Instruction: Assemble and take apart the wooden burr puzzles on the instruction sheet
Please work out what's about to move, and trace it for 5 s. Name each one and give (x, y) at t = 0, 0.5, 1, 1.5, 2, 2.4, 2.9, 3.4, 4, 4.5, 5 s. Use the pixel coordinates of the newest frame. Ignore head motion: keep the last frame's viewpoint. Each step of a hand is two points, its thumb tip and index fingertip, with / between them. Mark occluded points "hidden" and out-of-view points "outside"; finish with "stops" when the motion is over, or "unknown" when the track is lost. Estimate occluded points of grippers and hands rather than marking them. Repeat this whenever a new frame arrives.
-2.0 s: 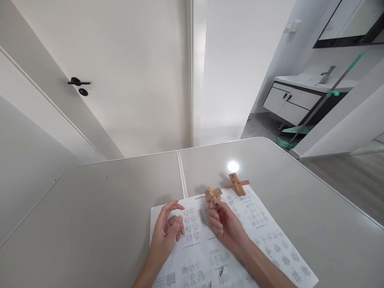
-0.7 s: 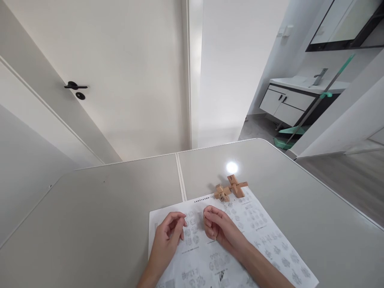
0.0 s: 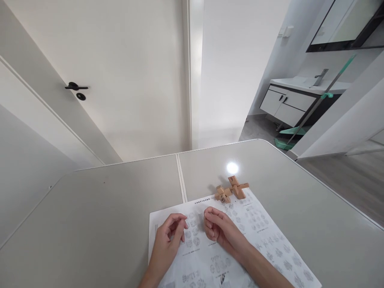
left hand: (184, 220)/(187, 221) (184, 220)/(187, 222) (185, 221)/(187, 222) (183, 222)/(186, 223) (181, 223)/(182, 222) (181, 220)/(182, 219) (180, 220)/(182, 219) (177, 219)/(181, 221) (178, 221)/(180, 227) stops
right hand: (206, 212)/(211, 221) (206, 212)/(211, 221) (206, 212)/(210, 221) (209, 217)/(213, 226) (244, 279)/(246, 286) (244, 275)/(242, 282) unknown

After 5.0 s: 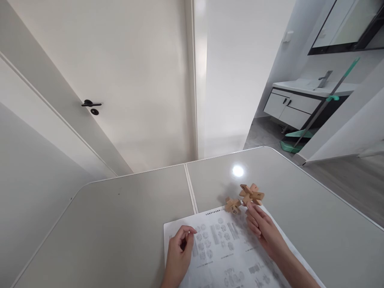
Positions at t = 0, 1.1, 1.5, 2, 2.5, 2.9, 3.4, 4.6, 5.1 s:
dark wooden cross puzzle (slotted piece): (251, 195) (191, 237) (196, 243) (199, 244) (199, 232) (199, 231) (201, 229) stops
dark notched wooden slat: hidden hidden hidden hidden (201, 227) (196, 236) (200, 234) (176, 234) (178, 234)
dark notched wooden slat: hidden (185, 239) (191, 243) (191, 244) (194, 228) (194, 226) stops
left hand: (194, 231)/(196, 238) (200, 258)/(189, 221) (205, 270)/(195, 224) (206, 276)/(199, 225) (196, 246)/(195, 233) (196, 246)/(190, 243) (192, 240)/(194, 241) (175, 224)/(172, 224) (180, 226)/(172, 234)
right hand: (248, 205)/(250, 213) (202, 245)/(207, 251) (206, 234)/(210, 253) (206, 237)/(205, 254) (207, 232)/(207, 248) (207, 233)/(206, 246) (210, 228)/(210, 242) stops

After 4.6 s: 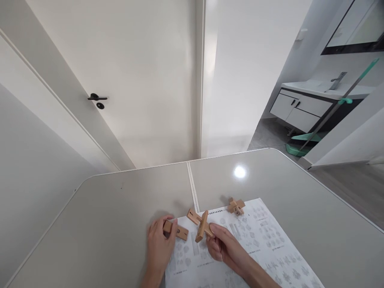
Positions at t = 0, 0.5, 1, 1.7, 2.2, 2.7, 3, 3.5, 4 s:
dark wooden cross puzzle (slotted piece): (202, 226) (202, 227) (197, 235) (197, 243) (206, 243) (207, 243) (210, 244) (209, 244) (212, 244)
dark notched wooden slat: (199, 222) (198, 222) (193, 231) (193, 239) (194, 235) stops
left hand: (176, 221)/(173, 220) (180, 223)/(172, 231) (174, 225)/(177, 229) (183, 228)/(186, 229) (185, 228)/(189, 229) stops
right hand: (212, 225)/(214, 239) (211, 225)/(213, 241) (206, 233)/(211, 249) (209, 245)/(196, 230) (209, 239)/(204, 236) (210, 236)/(207, 235) (212, 235)/(206, 233) (213, 236)/(207, 234) (215, 238)/(210, 233)

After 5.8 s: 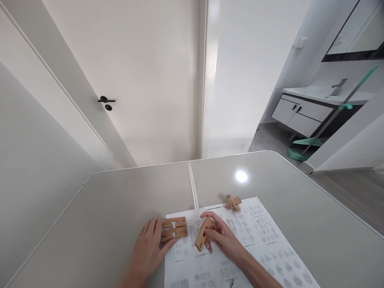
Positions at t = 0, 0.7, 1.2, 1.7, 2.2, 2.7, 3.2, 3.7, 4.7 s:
dark wooden cross puzzle (slotted piece): (203, 234) (187, 241) (184, 241) (181, 239) (183, 236) stops
dark notched wooden slat: (174, 222) (170, 224) (170, 226) (169, 227) stops
left hand: (170, 236)/(167, 227) (168, 234)/(166, 225) (177, 252)/(175, 226) (180, 252)/(176, 221) (168, 257)/(169, 230) (168, 253)/(171, 232) (181, 242)/(177, 217) (187, 237)/(185, 214) (184, 234)/(184, 215)
right hand: (205, 229)/(202, 219) (190, 226)/(195, 231) (183, 225)/(189, 222) (180, 225)/(184, 221) (236, 263)/(231, 253) (256, 268)/(248, 258) (257, 267)/(248, 259) (256, 266)/(247, 260) (251, 248)/(244, 243)

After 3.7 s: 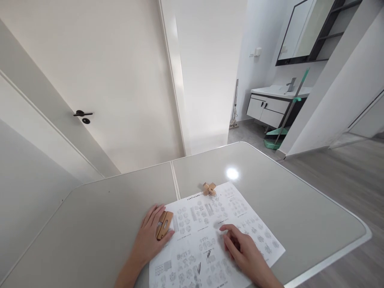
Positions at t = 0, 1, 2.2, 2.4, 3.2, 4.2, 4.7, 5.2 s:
small light wooden burr puzzle: (209, 190) (209, 190) (191, 217) (193, 221) (194, 221) (188, 219) (181, 214) (184, 216)
left hand: (169, 228)/(166, 208) (166, 226)/(165, 209) (195, 227)/(189, 208) (197, 233)/(192, 211) (198, 234)/(190, 211) (197, 227)/(192, 220) (177, 216)/(181, 226) (181, 218)/(183, 227)
right hand: (224, 235)/(220, 235) (219, 222)/(216, 221) (198, 215)/(196, 217) (198, 229)/(196, 232) (193, 231)/(195, 228) (197, 231)/(187, 208) (193, 232)/(189, 212) (195, 234)/(192, 216)

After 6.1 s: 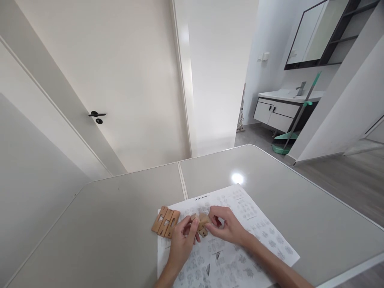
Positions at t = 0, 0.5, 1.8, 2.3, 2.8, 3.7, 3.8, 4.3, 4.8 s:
small light wooden burr puzzle: (197, 220) (194, 219) (187, 221) (188, 219) (193, 229) (196, 222) (196, 222) (195, 227) (191, 231)
light notched wooden block: (203, 230) (200, 232) (196, 237) (198, 228) (202, 223) (202, 223) (202, 223) (199, 225) (195, 229)
left hand: (198, 220)/(199, 232) (197, 218)/(198, 226) (195, 216)/(184, 222) (186, 210)/(187, 214) (196, 215)/(197, 214) (197, 218)/(198, 209) (198, 218)/(198, 209) (208, 232)/(200, 209) (202, 233)/(198, 215)
right hand: (206, 225)/(219, 227) (202, 236)/(205, 240) (203, 242)/(205, 246) (206, 229)/(212, 232) (213, 207)/(222, 216) (207, 213)/(215, 223) (206, 213)/(214, 223) (207, 211)/(210, 224) (205, 215)/(210, 227)

